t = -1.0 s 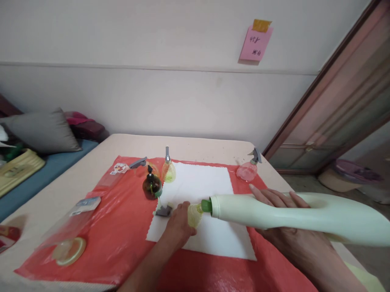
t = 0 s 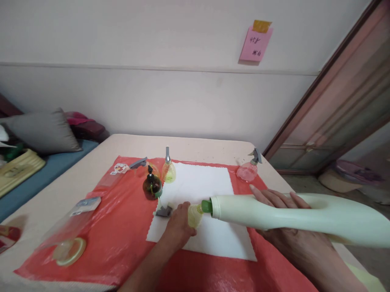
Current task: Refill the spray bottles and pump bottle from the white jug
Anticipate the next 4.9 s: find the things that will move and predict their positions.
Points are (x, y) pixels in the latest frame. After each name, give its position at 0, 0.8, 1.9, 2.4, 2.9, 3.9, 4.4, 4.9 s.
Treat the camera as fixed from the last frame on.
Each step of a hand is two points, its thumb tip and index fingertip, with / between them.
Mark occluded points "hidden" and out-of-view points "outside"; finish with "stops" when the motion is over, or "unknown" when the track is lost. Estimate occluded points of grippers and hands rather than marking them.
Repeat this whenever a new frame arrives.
white detergent jug: (299, 215) (299, 215) (298, 216) (274, 206) (256, 198) (213, 177) (215, 173) (215, 173)
yellow ribbed spray bottle: (194, 215) (194, 215) (194, 215) (189, 208) (184, 200) (149, 184) (143, 185) hidden
grey trigger spray head: (163, 212) (163, 212) (163, 212) (163, 212) (163, 212) (163, 212) (160, 210) (253, 189)

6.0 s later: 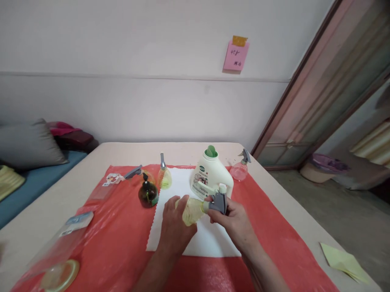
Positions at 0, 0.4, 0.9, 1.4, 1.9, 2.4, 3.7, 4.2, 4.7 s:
yellow ribbed spray bottle: (193, 211) (193, 211) (196, 214) (205, 219) (215, 218) (214, 220) (277, 195) (259, 187) (255, 177)
grey trigger spray head: (219, 203) (214, 198) (211, 193) (231, 188) (245, 183) hidden (333, 175) (276, 171) (268, 161)
left hand: (186, 221)/(188, 196) (188, 223)/(188, 198) (198, 229)/(196, 204) (205, 222)/(192, 198) (220, 231)/(202, 208) (209, 222)/(207, 214) (216, 224)/(204, 211) (210, 219)/(201, 213) unknown
right hand: (206, 209)/(206, 202) (204, 206)/(204, 201) (205, 202)/(200, 194) (218, 193)/(213, 195) (236, 189)/(228, 190) unknown

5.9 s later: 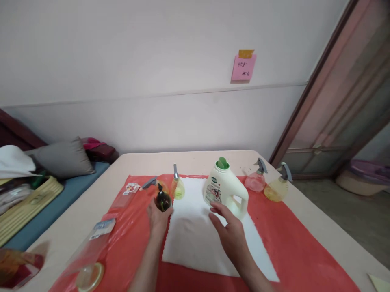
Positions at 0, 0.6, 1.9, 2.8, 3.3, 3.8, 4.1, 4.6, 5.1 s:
white detergent jug: (225, 189) (225, 189) (225, 189) (224, 188) (241, 188) (275, 207) (273, 212) (269, 214) (265, 216)
dark green round pump bottle: (162, 203) (164, 202) (181, 210) (184, 210) (188, 212) (191, 218) (193, 223) (190, 224) (190, 224)
black pump head: (160, 190) (160, 189) (261, 210) (229, 241) stops
left hand: (170, 206)/(156, 197) (172, 201)/(158, 195) (189, 215)/(174, 198) (191, 216)/(177, 199) (193, 221)/(179, 200) unknown
right hand: (212, 213)/(211, 206) (203, 228)/(199, 220) (253, 215)/(251, 203) (230, 194)/(231, 188) (240, 194)/(253, 175) (250, 215)/(270, 182) (248, 217)/(256, 188) unknown

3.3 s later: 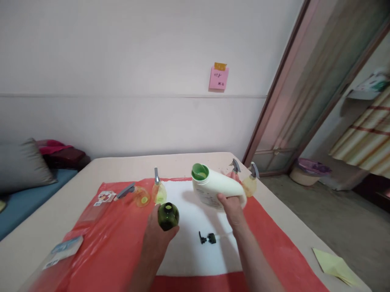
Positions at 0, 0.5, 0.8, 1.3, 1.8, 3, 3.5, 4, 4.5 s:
white detergent jug: (218, 187) (244, 201) (244, 206) (240, 208) stops
dark green round pump bottle: (168, 217) (171, 223) (174, 227) (169, 229) stops
right hand: (217, 192)/(228, 174) (225, 211)/(241, 179) (224, 213)/(230, 186) unknown

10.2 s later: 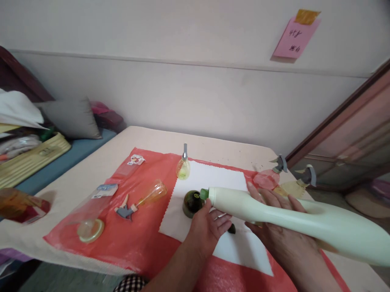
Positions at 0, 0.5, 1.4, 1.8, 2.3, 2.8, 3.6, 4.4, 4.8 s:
white detergent jug: (296, 219) (296, 219) (295, 220) (295, 220) (296, 220) (296, 219) (296, 220) (274, 211) (255, 186)
left hand: (208, 197)/(220, 201) (208, 197)/(220, 201) (208, 197)/(220, 201) (208, 197)/(220, 201) (209, 197)/(220, 201) (209, 197)/(220, 201) (209, 197)/(220, 201) (216, 201)/(222, 200) (248, 244)/(248, 236)
right hand: (250, 210)/(250, 185) (249, 211)/(250, 185) (250, 211)/(250, 185) (249, 211)/(250, 185) (249, 211)/(249, 185) (250, 210)/(250, 186) (250, 210)/(250, 185) (252, 211)/(251, 190) (249, 193)/(259, 178)

